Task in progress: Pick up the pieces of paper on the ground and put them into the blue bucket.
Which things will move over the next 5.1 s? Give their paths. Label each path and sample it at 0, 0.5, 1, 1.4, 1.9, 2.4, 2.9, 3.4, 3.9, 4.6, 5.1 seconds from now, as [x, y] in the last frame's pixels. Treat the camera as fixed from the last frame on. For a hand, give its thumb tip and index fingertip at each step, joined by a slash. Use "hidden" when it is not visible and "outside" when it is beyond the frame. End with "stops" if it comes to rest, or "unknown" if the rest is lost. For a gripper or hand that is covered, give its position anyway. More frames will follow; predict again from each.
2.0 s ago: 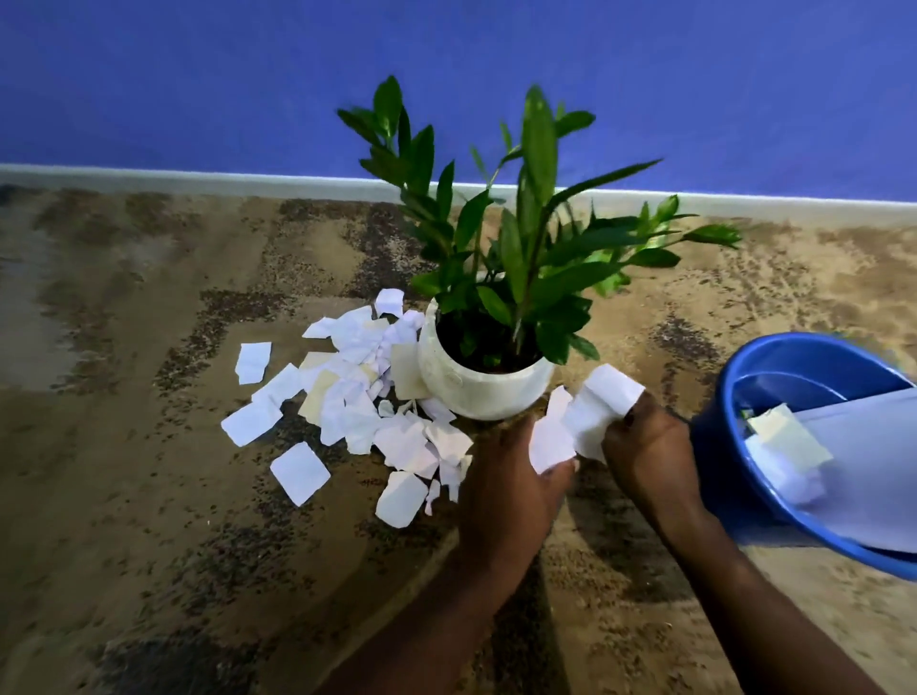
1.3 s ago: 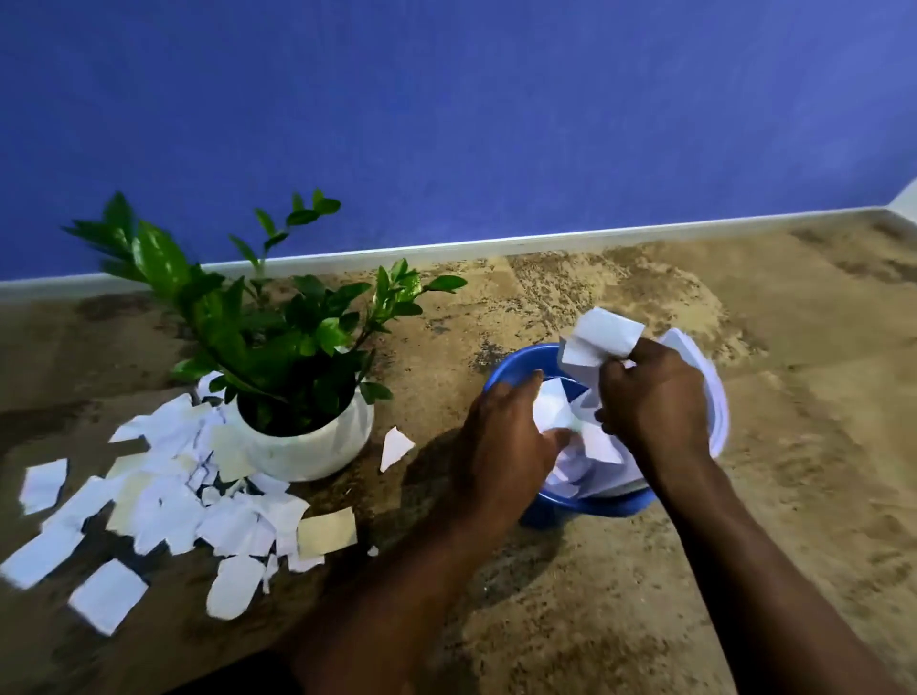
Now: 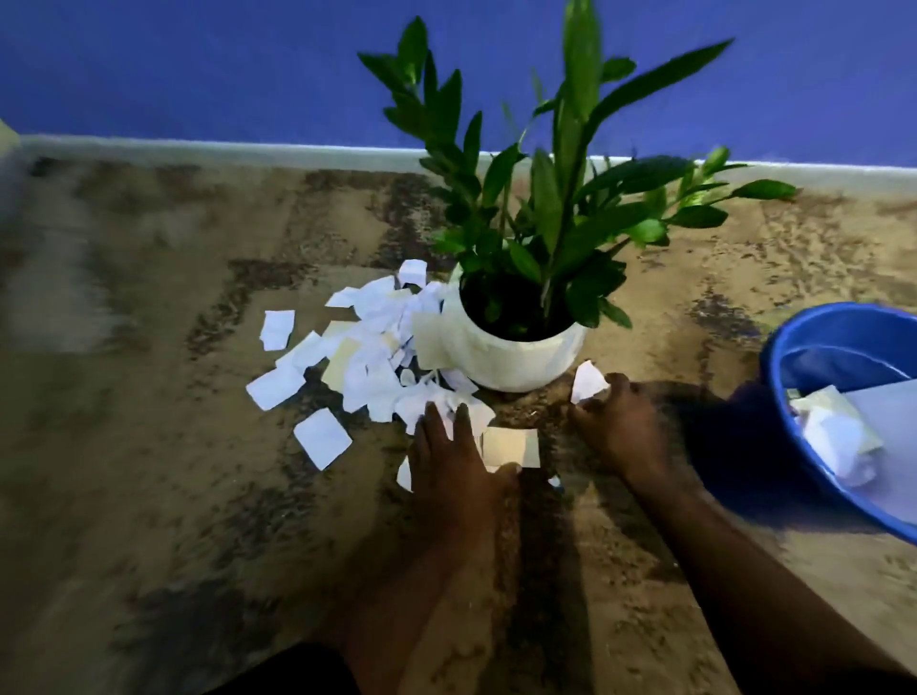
triangular white paper scrap: [587, 381] [581, 378] [593, 398] [568, 486] [594, 462] [628, 430] hidden hidden hidden hidden hidden
bunch of beige and white paper pieces: [504, 446] [488, 429] [466, 416] [459, 424] [471, 431] [559, 399] [856, 332] outside [880, 387] outside hidden
tiny white paper scrap: [553, 481] [553, 481] [553, 481] [560, 460] [559, 462] hidden hidden hidden hidden hidden hidden
left hand: [518, 457]/[459, 399] [497, 445]/[447, 386] [451, 422]/[442, 416] [443, 432]/[435, 426] [458, 451]/[456, 440] [560, 409]/[542, 406] [872, 353]/[828, 346] [886, 379]/[914, 338] [860, 373]/[910, 328] outside unknown
right hand: [566, 407]/[604, 382] [557, 389]/[593, 371] [592, 395]/[599, 392] [555, 497]/[553, 480] [555, 481]/[558, 492] [646, 413]/[640, 428] outside outside outside outside unknown

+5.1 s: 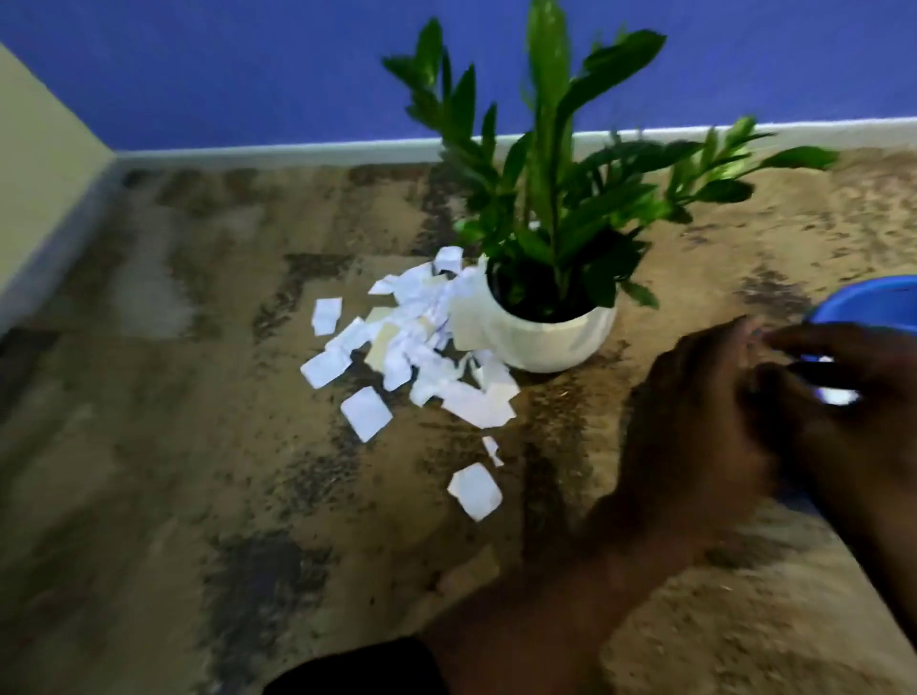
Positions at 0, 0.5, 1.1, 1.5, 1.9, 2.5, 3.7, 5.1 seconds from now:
rounded white paper piece: [474, 490] [455, 478] [453, 458] outside hidden hidden hidden hidden
narrow white paper scrap: [491, 450] [488, 448] [510, 430] outside hidden hidden hidden hidden
bunch of white paper scraps: [467, 393] [467, 393] [467, 393] [467, 393] [467, 393] [467, 393] [448, 390] outside
square white paper piece: [365, 413] [365, 413] [365, 413] [365, 413] [365, 413] [365, 413] [402, 402] hidden

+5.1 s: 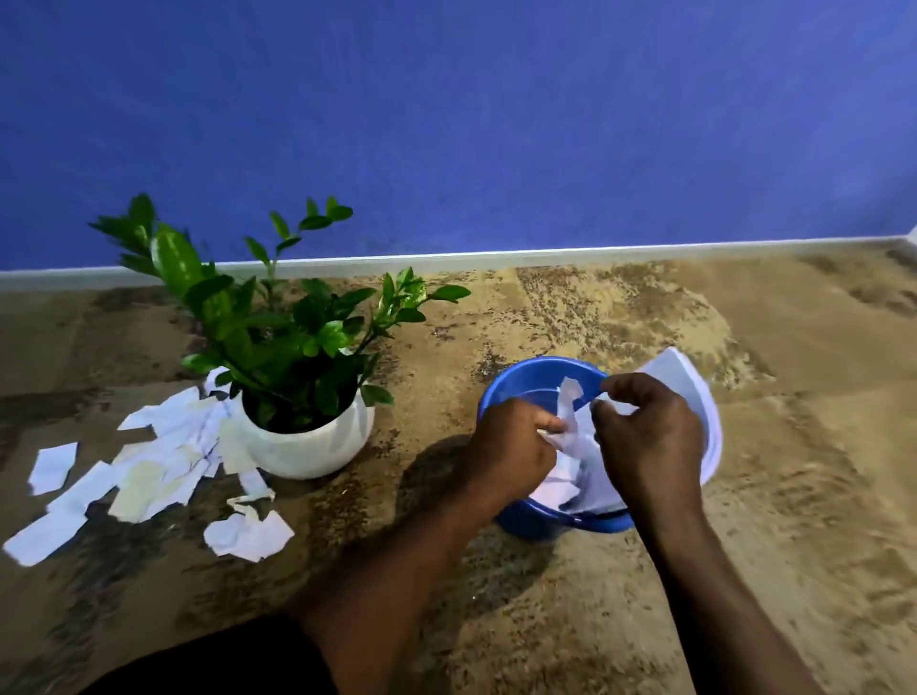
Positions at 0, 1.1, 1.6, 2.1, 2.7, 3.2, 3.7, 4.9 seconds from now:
bunch of white and cream paper scraps: [248, 532] [213, 531] [228, 529] [217, 537] [380, 430] [556, 360] [571, 378] hidden
left hand: [531, 441]/[562, 422] [237, 538]/[198, 512] [224, 531]/[216, 526] [202, 535]/[190, 546] [357, 441]/[354, 461] [529, 352]/[504, 377] [579, 405]/[551, 387] [117, 482]/[100, 453]
right hand: [603, 402]/[601, 385] [222, 553]/[244, 495] [241, 547]/[257, 514] [277, 533]/[275, 529] [454, 437]/[449, 444] [624, 370]/[607, 383] [619, 391]/[613, 392] [162, 475]/[184, 452]

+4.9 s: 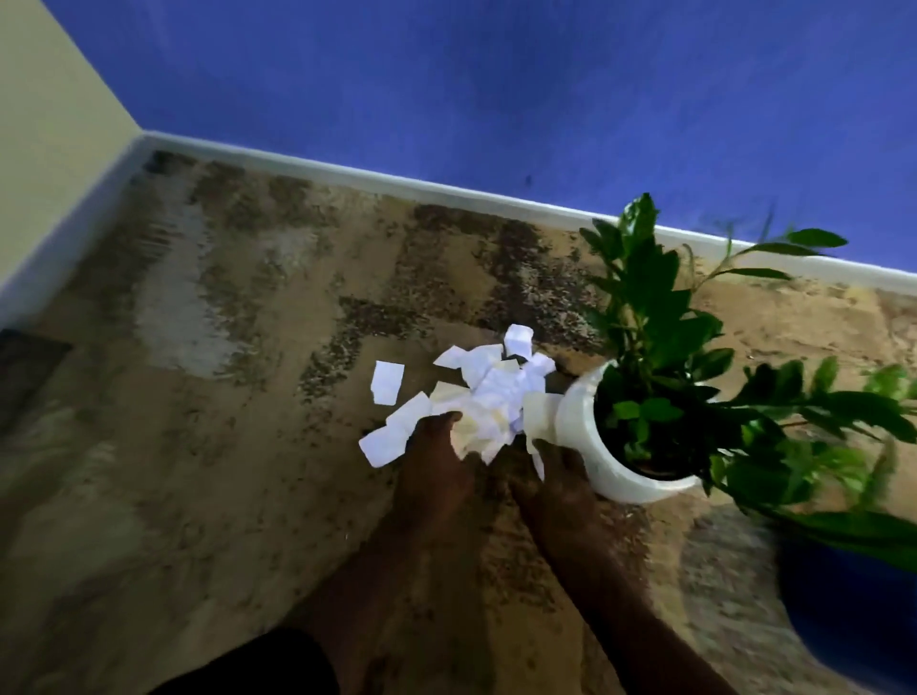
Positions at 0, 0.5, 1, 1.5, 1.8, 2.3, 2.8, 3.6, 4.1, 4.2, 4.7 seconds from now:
large bunch of white and beige paper pieces: [484, 418] [484, 418] [479, 421] [494, 455] [548, 501] [618, 535] [693, 564] outside outside outside outside
left hand: [475, 456]/[458, 416] [495, 439]/[465, 381] [492, 452]/[469, 397] [484, 464]/[488, 439] [544, 489]/[540, 483] [589, 518]/[585, 502] [664, 546]/[649, 532] outside outside outside outside
right hand: [517, 469]/[527, 445] [491, 428]/[498, 378] [472, 433]/[478, 395] [506, 454]/[506, 434] [564, 507]/[560, 484] [666, 533]/[649, 524] [756, 567]/[738, 567] outside outside outside outside

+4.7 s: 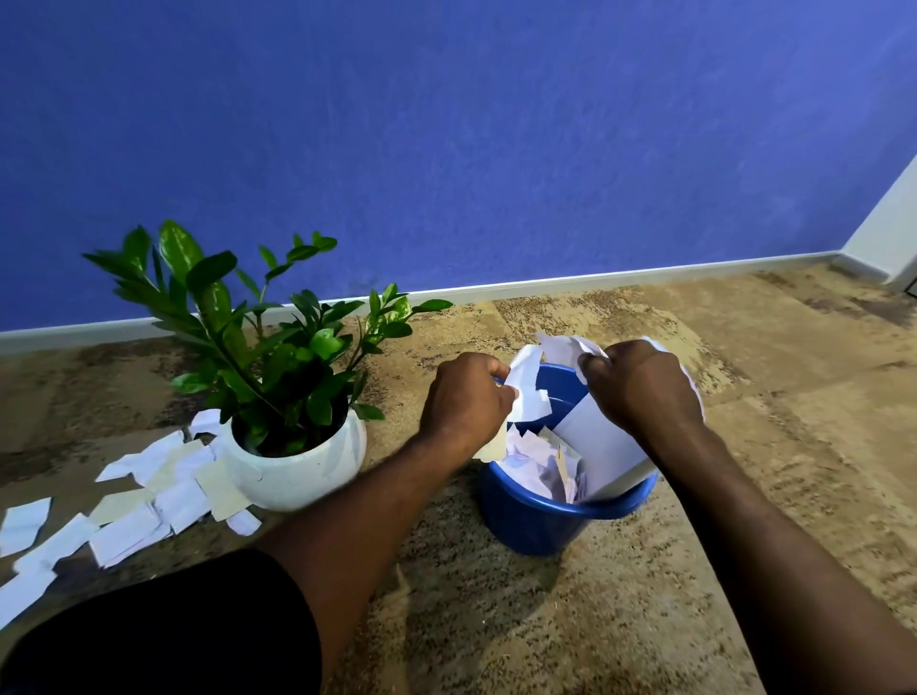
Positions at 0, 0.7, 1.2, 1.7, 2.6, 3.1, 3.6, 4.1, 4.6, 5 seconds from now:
large bunch of white and beige paper pieces: [536, 375] [588, 393] hidden hidden hidden hidden hidden hidden hidden hidden
handful of white and beige paper pieces: hidden [191, 499] [191, 499] [191, 499] [191, 499] [174, 512] [175, 511] [331, 478] [559, 383] [600, 358]
left hand: [513, 386]/[503, 366] [522, 385]/[507, 356] [486, 377]/[480, 365] [139, 564]/[116, 541] [139, 541]/[125, 512] [137, 547]/[141, 523] [121, 555]/[125, 539] [259, 512]/[258, 518] [513, 408]/[495, 412] [523, 407]/[529, 418]
right hand: [593, 350]/[608, 381] [582, 375]/[612, 390] [524, 382]/[534, 371] [176, 558]/[180, 508] [176, 525]/[176, 489] [193, 523]/[185, 494] [205, 507]/[200, 478] [375, 471]/[359, 468] [601, 379]/[600, 372] [610, 374]/[604, 356]

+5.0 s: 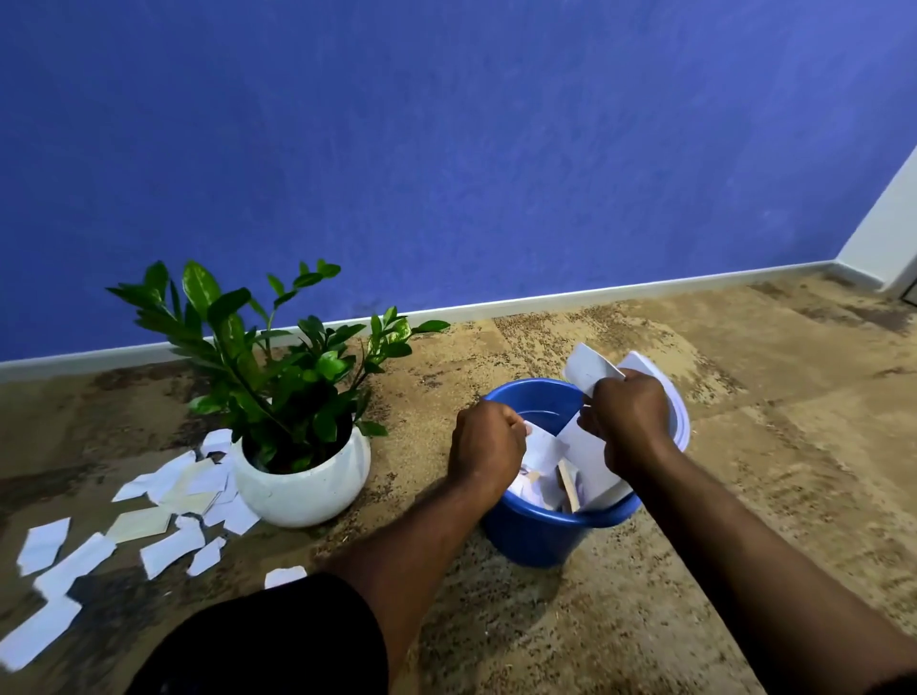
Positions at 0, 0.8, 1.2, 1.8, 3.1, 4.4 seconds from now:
rectangular white paper piece: [172, 550] [172, 550] [172, 550] [179, 551] [445, 449] hidden
left hand: [518, 421]/[524, 431] [424, 465]/[429, 435] [197, 596]/[191, 570] [200, 554]/[177, 543] [447, 428]/[434, 464] [179, 572]/[146, 554]
right hand: [598, 388]/[593, 371] [434, 440]/[419, 420] [257, 593]/[270, 555] [216, 566]/[216, 561] [520, 419]/[506, 428] [173, 549]/[193, 488]

